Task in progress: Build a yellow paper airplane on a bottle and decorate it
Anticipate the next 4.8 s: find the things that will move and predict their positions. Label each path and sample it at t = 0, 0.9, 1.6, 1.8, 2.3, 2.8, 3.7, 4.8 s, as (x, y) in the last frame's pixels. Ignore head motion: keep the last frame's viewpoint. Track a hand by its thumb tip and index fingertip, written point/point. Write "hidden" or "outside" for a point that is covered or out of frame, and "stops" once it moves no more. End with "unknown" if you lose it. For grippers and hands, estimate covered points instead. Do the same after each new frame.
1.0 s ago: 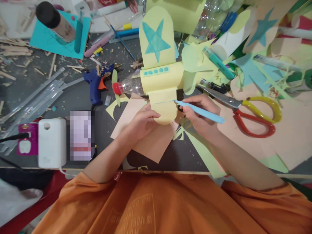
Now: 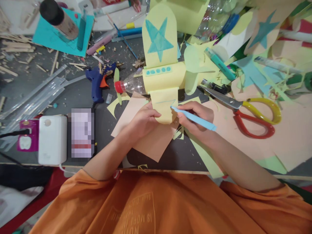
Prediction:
light blue marker: (194, 118) (182, 130) (189, 109) (187, 109) (186, 110) (187, 114) (189, 109) (192, 116)
left hand: (164, 116)/(172, 102) (162, 108)/(166, 106) (159, 101)/(171, 105) (159, 102)/(171, 105) (162, 105)/(170, 107) (157, 102)/(171, 103) (160, 103)/(172, 104) (157, 102)/(169, 101)
right hand: (177, 114)/(177, 114) (168, 123)/(165, 126) (182, 110)/(175, 102) (180, 110)/(175, 103) (179, 110)/(172, 106) (177, 113)/(172, 113) (184, 109)/(178, 104) (185, 111)/(179, 115)

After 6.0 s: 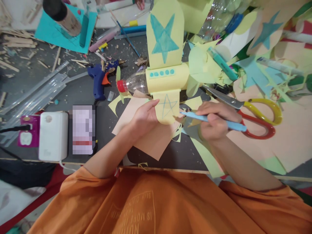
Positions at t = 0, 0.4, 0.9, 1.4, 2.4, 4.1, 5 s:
light blue marker: (214, 120) (180, 117) (180, 117) (189, 120) (207, 118) (191, 105) (191, 104)
left hand: (158, 100)/(172, 94) (157, 99)/(173, 96) (158, 99)/(171, 92) (157, 99)/(171, 91) (157, 99)/(167, 92) (157, 104)/(169, 96) (166, 104)/(175, 107)
right hand: (203, 113)/(195, 118) (174, 118)/(171, 116) (173, 117)/(168, 118) (181, 116)/(178, 123) (197, 114)/(196, 120) (180, 105)/(176, 102) (179, 103)/(177, 102)

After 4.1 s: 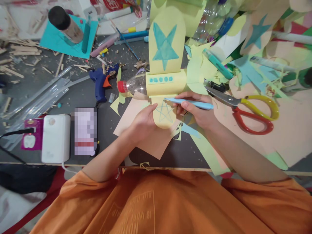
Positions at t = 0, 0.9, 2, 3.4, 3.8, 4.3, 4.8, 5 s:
left hand: (156, 104)/(168, 96) (164, 103)/(173, 106) (161, 102)/(171, 106) (159, 102)/(171, 105) (163, 103)/(172, 105) (161, 102)/(171, 105) (163, 104)/(172, 106) (164, 105)/(171, 108)

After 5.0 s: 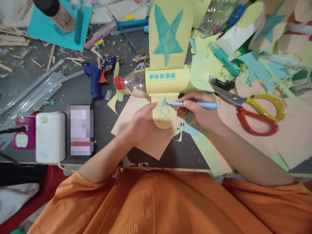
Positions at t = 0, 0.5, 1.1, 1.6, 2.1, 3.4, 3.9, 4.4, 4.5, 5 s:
light blue marker: (193, 105) (191, 106) (194, 103) (191, 102) (191, 102) (188, 109) (179, 111) (184, 110) (184, 109) (188, 109)
left hand: (165, 104)/(172, 107) (166, 106)/(170, 109) (163, 100)/(174, 102) (160, 100)/(172, 103) (160, 100)/(172, 102) (161, 117)/(169, 106) stops
right hand: (178, 102)/(178, 104) (176, 103)/(176, 106) (180, 100)/(180, 102) (178, 101)/(177, 100) (178, 101)/(177, 99) (176, 110)/(173, 106) (168, 114)/(165, 111) (172, 110)/(168, 109) (172, 109)/(170, 108) (173, 108)/(172, 106)

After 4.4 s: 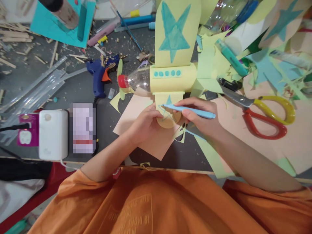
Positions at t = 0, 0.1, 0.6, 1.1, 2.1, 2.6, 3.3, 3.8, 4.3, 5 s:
right hand: (176, 110)/(172, 108) (177, 109)/(174, 107) (177, 108)/(176, 106) (177, 109)/(175, 108) (178, 110)/(177, 110) (172, 116)/(168, 111) (173, 115)/(171, 112) (176, 112)/(174, 111) (173, 113)/(170, 109) (177, 109)/(176, 110)

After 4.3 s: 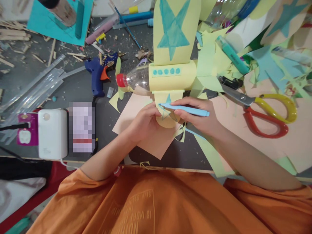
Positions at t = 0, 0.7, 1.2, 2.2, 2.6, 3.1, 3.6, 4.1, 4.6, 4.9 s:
light blue marker: (184, 109) (193, 109) (185, 109) (188, 108) stops
right hand: (172, 112)/(169, 107) (177, 108)/(175, 108) (173, 112)/(170, 107) (175, 110)/(172, 107) (176, 110)/(175, 109) stops

